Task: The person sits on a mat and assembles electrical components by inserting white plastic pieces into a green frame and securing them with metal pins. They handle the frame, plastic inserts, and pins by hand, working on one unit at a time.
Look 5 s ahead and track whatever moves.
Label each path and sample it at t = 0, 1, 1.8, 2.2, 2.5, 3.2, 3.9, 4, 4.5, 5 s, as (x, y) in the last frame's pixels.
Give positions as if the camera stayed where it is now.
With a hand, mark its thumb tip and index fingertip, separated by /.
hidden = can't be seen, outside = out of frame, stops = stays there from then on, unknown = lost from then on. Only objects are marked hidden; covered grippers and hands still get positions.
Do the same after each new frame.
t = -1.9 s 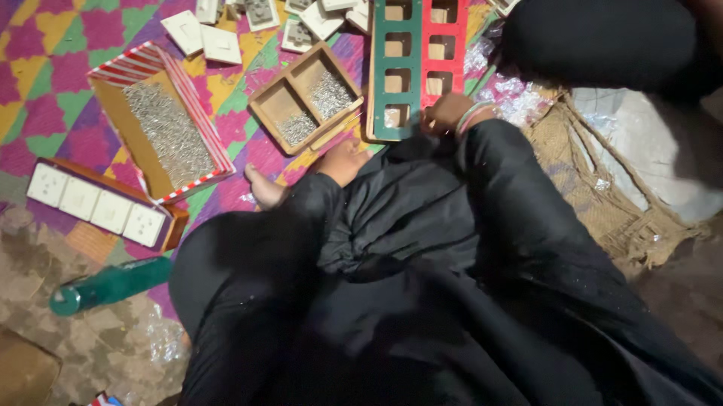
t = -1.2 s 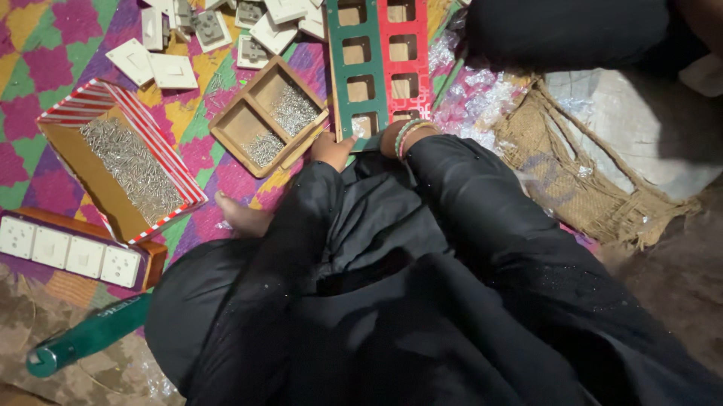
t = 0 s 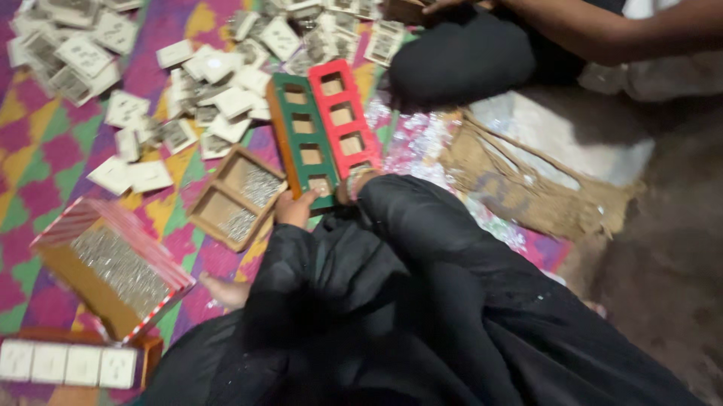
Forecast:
green four-slot frame plate: (305, 139) (268, 194) (302, 211) (282, 213) (280, 220) (283, 218) (284, 219) (286, 221) stops
long wooden box base: (298, 143) (279, 198) (311, 220) (289, 223) (287, 229) (293, 229) stops
left hand: (315, 190)/(314, 188) (245, 275)/(260, 261) (253, 271)/(266, 258) (224, 261)/(224, 255) (222, 260)/(222, 255) (216, 258)/(220, 252) (204, 258)/(213, 251) (205, 258)/(214, 252) (206, 259)/(212, 247) (205, 257)/(222, 250)
right hand: (352, 202)/(354, 195) (344, 145)/(341, 157) (348, 138)/(340, 149) (342, 154)/(342, 163) (341, 161)/(337, 165) (341, 152)/(338, 175) (344, 157)/(336, 167) (347, 155)/(339, 164) (343, 155)/(334, 165) (339, 160)/(333, 162)

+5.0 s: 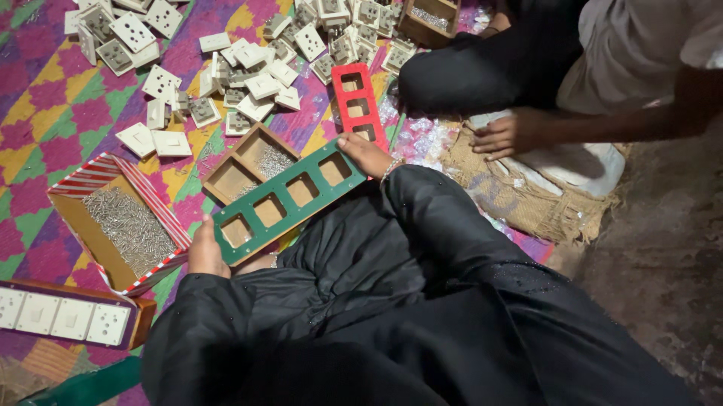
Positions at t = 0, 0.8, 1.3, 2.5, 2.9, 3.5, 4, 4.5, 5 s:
green four-slot frame plate: (286, 200) (284, 199) (284, 198) (284, 183) (285, 198) (282, 205) (282, 208) (270, 214) (276, 213)
long wooden box base: (289, 206) (287, 206) (287, 206) (286, 189) (288, 204) (285, 208) (285, 209) (273, 216) (279, 217)
left hand: (203, 216)/(219, 214) (216, 212)/(225, 210) (212, 211)/(217, 210) (213, 196)/(188, 175) (276, 242)/(248, 185) (277, 244)/(256, 190) (271, 243)/(259, 190) (268, 241)/(258, 193) (277, 233)/(259, 197)
right hand: (342, 142)/(336, 145) (336, 147)/(339, 139) (339, 148)/(339, 140) (340, 143)/(341, 138) (341, 146)/(336, 145) (333, 152)/(330, 152) (331, 153)/(326, 154) (313, 154)/(313, 135) (117, 67)/(56, 81)

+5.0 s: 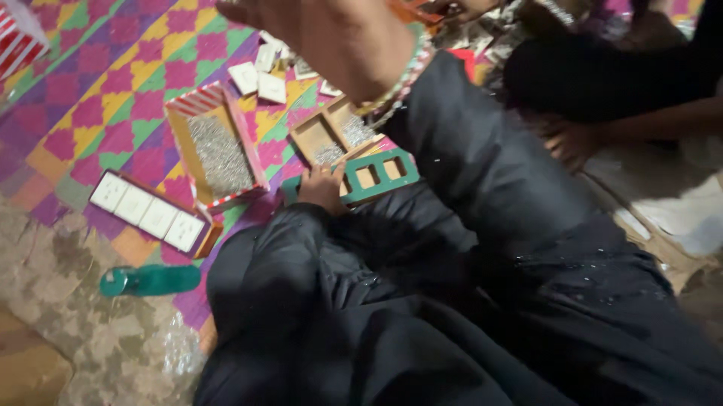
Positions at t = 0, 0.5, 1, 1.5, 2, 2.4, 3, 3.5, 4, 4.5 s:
long wooden box base: (352, 185) (346, 190) (350, 188) (347, 186) (347, 185) (347, 185) (346, 185) (347, 181) (348, 179) (339, 179)
left hand: (346, 200)/(340, 161) (343, 205)/(341, 161) (340, 213)/(337, 164) (339, 213)/(336, 163) (341, 215)/(337, 164) (341, 215)/(337, 163) (340, 215)/(338, 162) (341, 213)/(341, 161) (342, 210)/(341, 157) (333, 203)/(333, 154)
right hand: outside outside (390, 168)/(388, 147) (394, 175)/(404, 147) (395, 181)/(405, 162) (394, 184)/(403, 164) (395, 183)/(403, 162) (395, 182)/(398, 171) (395, 179)/(402, 162) (394, 178)/(399, 157)

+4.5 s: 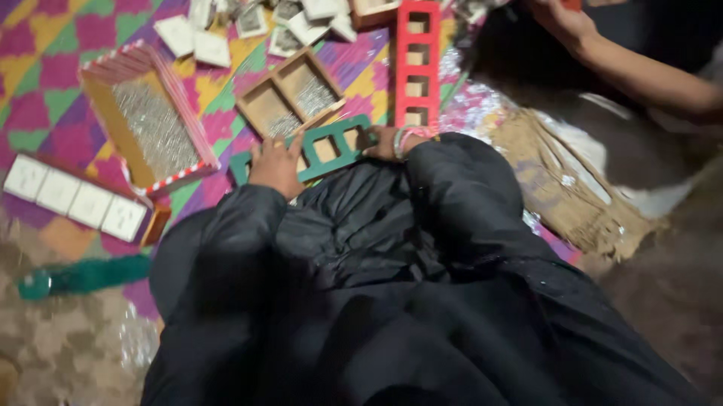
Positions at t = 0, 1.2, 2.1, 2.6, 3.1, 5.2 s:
green four-slot frame plate: (305, 153) (297, 145) (295, 142) (298, 140) (299, 141) (305, 135)
long wooden box base: (307, 159) (299, 151) (296, 150) (298, 147) (300, 148) (309, 139)
left hand: (303, 185)/(298, 132) (279, 166)/(288, 122) (308, 199)/(301, 199) (328, 189)/(318, 192) (304, 219)/(295, 207) unknown
right hand: (366, 155)/(371, 131) (370, 157)/(370, 130) (365, 155)/(366, 124) (360, 150)/(361, 118) (370, 115)/(371, 90) (353, 126)/(339, 101)

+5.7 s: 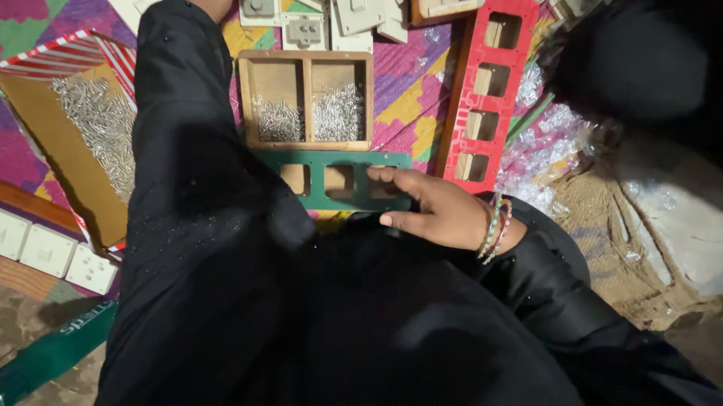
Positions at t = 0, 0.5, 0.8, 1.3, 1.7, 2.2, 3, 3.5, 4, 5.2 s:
green four-slot frame plate: (322, 180) (314, 188) (315, 184) (311, 168) (311, 168) (311, 168) (314, 186) (321, 177) (321, 181) (318, 182)
long wooden box base: (324, 184) (317, 198) (311, 206) hidden hidden hidden (262, 313) (289, 283) (284, 309) outside
white plastic socket insert: hidden hidden (159, 9) (305, 221) (315, 225) (320, 218) (246, 161) (245, 171) (248, 177) (252, 190)
right hand: (384, 223)/(371, 174) (384, 219)/(378, 170) (382, 213)/(378, 172) (360, 216)/(349, 189) (341, 232)/(334, 213) (346, 228)/(342, 211) (347, 232)/(350, 184) (366, 234)/(370, 164) (368, 235)/(366, 169) (366, 237)/(358, 170)

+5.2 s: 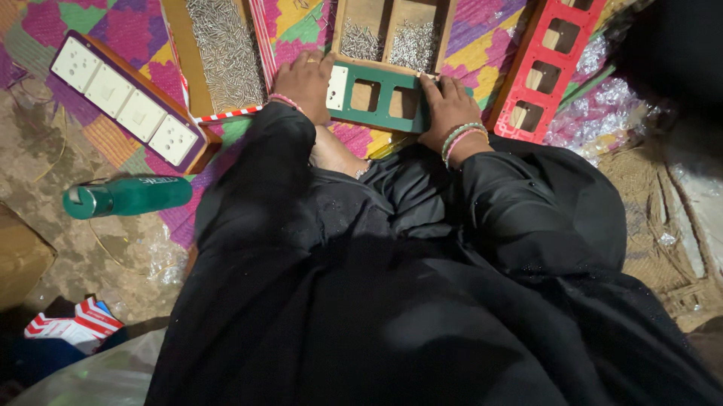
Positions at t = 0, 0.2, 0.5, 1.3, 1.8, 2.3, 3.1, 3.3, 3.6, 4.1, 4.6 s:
green four-slot frame plate: (383, 98) (383, 95) (419, 109) (449, 100) (450, 104) (446, 107) (436, 116) (438, 117) (433, 117) (431, 119) (437, 116)
long wooden box base: (381, 106) (352, 95) stops
white plastic socket insert: (333, 87) (331, 83) (362, 92) (388, 77) (381, 86) (371, 90) (365, 101) (364, 106) stops
left hand: (319, 111)/(329, 54) (321, 104)/(329, 46) (347, 116)/(361, 54) (279, 99)/(273, 96) (275, 100)/(273, 92) (274, 92)/(273, 87) (288, 83)/(292, 78) (319, 91)/(324, 82) (330, 84)/(336, 74) (339, 83)/(345, 72) (348, 89)/(350, 75)
right hand: (422, 141)/(425, 74) (421, 139)/(426, 69) (405, 152)/(409, 72) (413, 133)/(421, 59) (413, 137)/(412, 68) (410, 140)/(399, 74) (404, 149)/(394, 86) (404, 148)/(391, 90) (401, 147)/(385, 96) (400, 151)/(378, 103) (405, 147)/(379, 103)

